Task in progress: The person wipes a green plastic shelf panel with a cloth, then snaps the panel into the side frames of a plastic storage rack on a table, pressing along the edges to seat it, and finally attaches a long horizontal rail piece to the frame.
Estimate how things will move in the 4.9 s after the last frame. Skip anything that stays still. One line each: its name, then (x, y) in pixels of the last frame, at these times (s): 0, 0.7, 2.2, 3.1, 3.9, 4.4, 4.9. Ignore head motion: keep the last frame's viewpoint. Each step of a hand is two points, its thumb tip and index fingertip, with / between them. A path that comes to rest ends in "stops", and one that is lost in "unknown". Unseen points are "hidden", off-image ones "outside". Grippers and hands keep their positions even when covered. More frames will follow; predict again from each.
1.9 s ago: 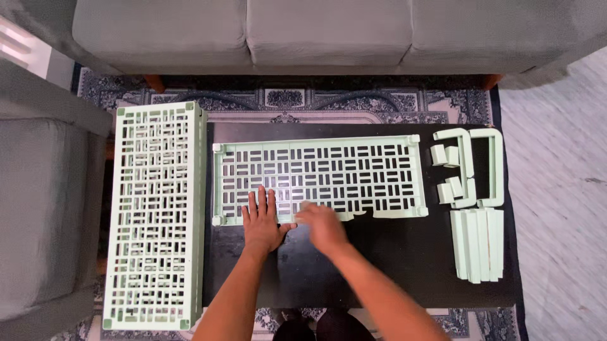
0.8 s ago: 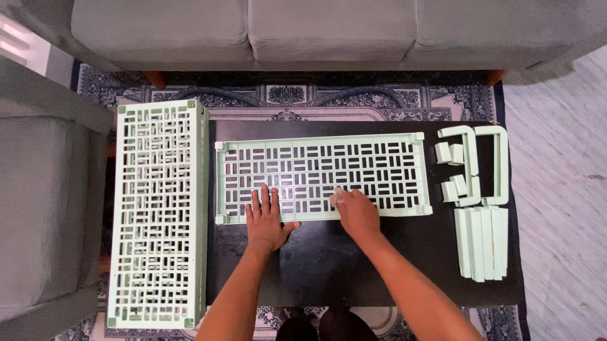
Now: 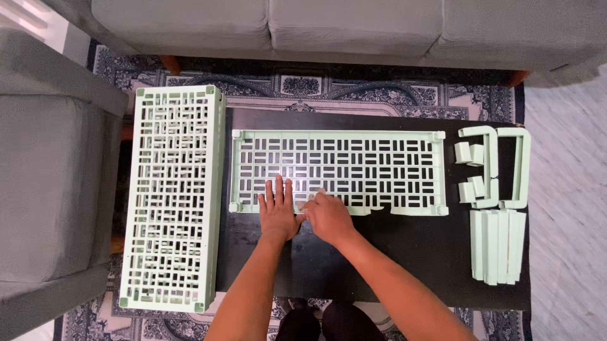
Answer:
small beige cloth: (309, 201) (354, 206) (316, 181) (322, 186) (335, 190) (341, 178) (309, 170)
right hand: (308, 211)/(307, 207) (353, 208)/(364, 212) (318, 185)/(312, 179) (331, 194)/(317, 187) (337, 198)/(326, 196) (345, 193)/(337, 184) (312, 181)/(307, 169)

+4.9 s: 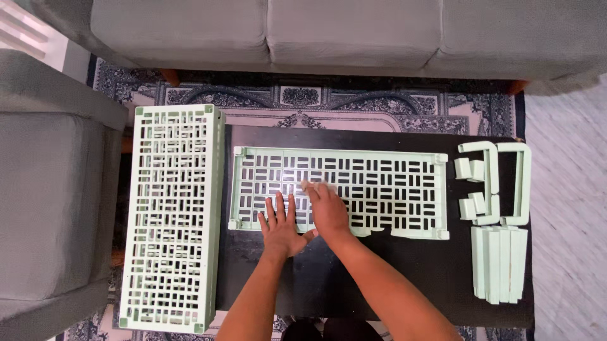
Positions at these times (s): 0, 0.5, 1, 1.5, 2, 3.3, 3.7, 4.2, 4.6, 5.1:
small beige cloth: (310, 187) (311, 184) (339, 188) (356, 192) (302, 192) (335, 186) (355, 187) (348, 176) (346, 174) (319, 172)
left hand: (319, 232)/(290, 195) (318, 231)/(289, 195) (319, 231)/(290, 195) (319, 231)/(290, 195) (316, 233)/(291, 195) (320, 231)/(290, 195) (325, 233)/(289, 194) stops
right hand: (314, 198)/(308, 186) (313, 192)/(309, 185) (347, 206)/(339, 192) (354, 207)/(365, 193) (307, 206)/(300, 197) (336, 193)/(333, 186) (353, 198)/(359, 181) (360, 187)/(351, 175) (347, 181)/(349, 176) (321, 186)/(316, 178)

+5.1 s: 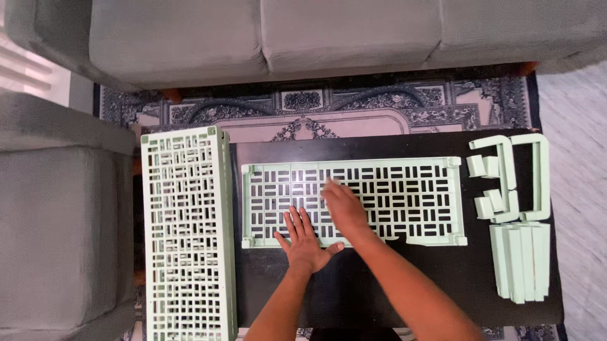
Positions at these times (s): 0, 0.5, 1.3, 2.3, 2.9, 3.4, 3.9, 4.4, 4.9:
small beige cloth: (328, 186) (319, 184) (377, 168) (359, 171) (299, 168) (359, 167) (361, 170) (363, 176) (329, 171)
right hand: (332, 200)/(325, 191) (319, 196)/(314, 189) (373, 170)/(382, 162) (364, 179)/(364, 177) (301, 178)/(294, 175) (366, 179)/(363, 168) (370, 177)/(365, 172) (367, 184)/(367, 172) (327, 175)/(328, 179)

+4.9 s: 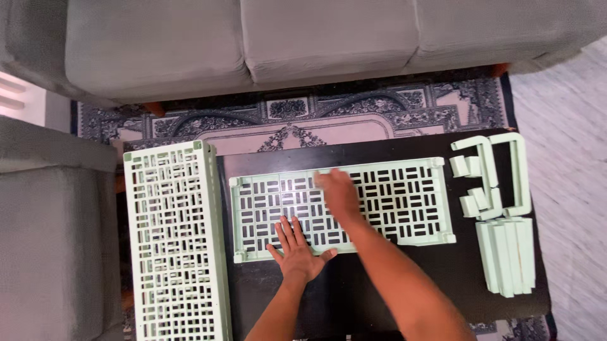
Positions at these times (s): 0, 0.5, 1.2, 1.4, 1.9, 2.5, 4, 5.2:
small beige cloth: (322, 179) (351, 178) (380, 169) (358, 167) (358, 181) (377, 178) (378, 184) (348, 195)
left hand: (338, 250)/(291, 218) (344, 250)/(302, 214) (362, 253)/(314, 213) stops
right hand: (321, 182)/(322, 186) (350, 189)/(354, 172) (385, 173)/(380, 167) (363, 172)/(357, 167) (374, 184)/(362, 181) (378, 181)/(374, 175) (381, 195)/(379, 186) (358, 195)/(345, 190)

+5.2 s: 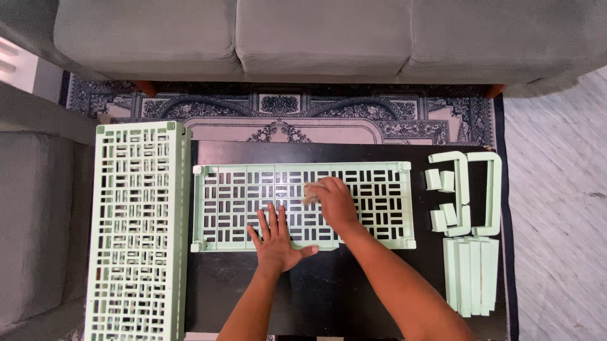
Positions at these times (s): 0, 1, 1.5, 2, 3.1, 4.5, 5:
small beige cloth: (313, 192) (351, 189) (354, 190) (343, 190) (342, 187) (316, 208) (341, 210)
green lattice shelf panel with chipped edge: (303, 207) (304, 206) (304, 204) (299, 197) (295, 196) (288, 197) (289, 196)
left hand: (319, 250)/(280, 207) (321, 249)/(281, 207) (321, 249)/(281, 206) (313, 238)/(289, 203) (309, 236)/(284, 201) stops
right hand: (322, 193)/(310, 187) (360, 197)/(347, 190) (365, 197)/(350, 189) (342, 203)/(334, 196) (347, 206)/(344, 187) (321, 218)/(312, 210) (346, 218)/(345, 214)

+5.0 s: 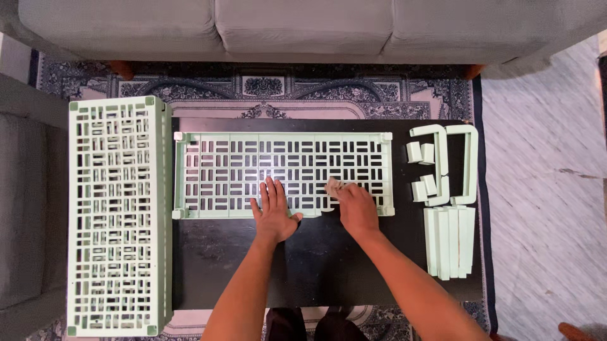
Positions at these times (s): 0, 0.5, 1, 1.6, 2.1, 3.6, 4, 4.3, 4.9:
small beige cloth: (335, 188) (325, 209) (325, 202) (340, 207) (363, 200) (344, 203) (360, 183) (349, 180) (341, 178)
left hand: (301, 213)/(275, 180) (301, 215)/(276, 181) (302, 214)/(276, 180) (303, 214)/(277, 179) (329, 213)/(327, 186) (334, 217)/(330, 188) (337, 219)/(332, 188) stops
right hand: (341, 195)/(340, 191) (326, 212)/(322, 205) (324, 219)/(323, 211) (348, 218)/(348, 216) (375, 214)/(368, 211) (353, 204)/(345, 202) (364, 195)/(358, 188) (360, 192)/(354, 187) (353, 189)/(342, 179)

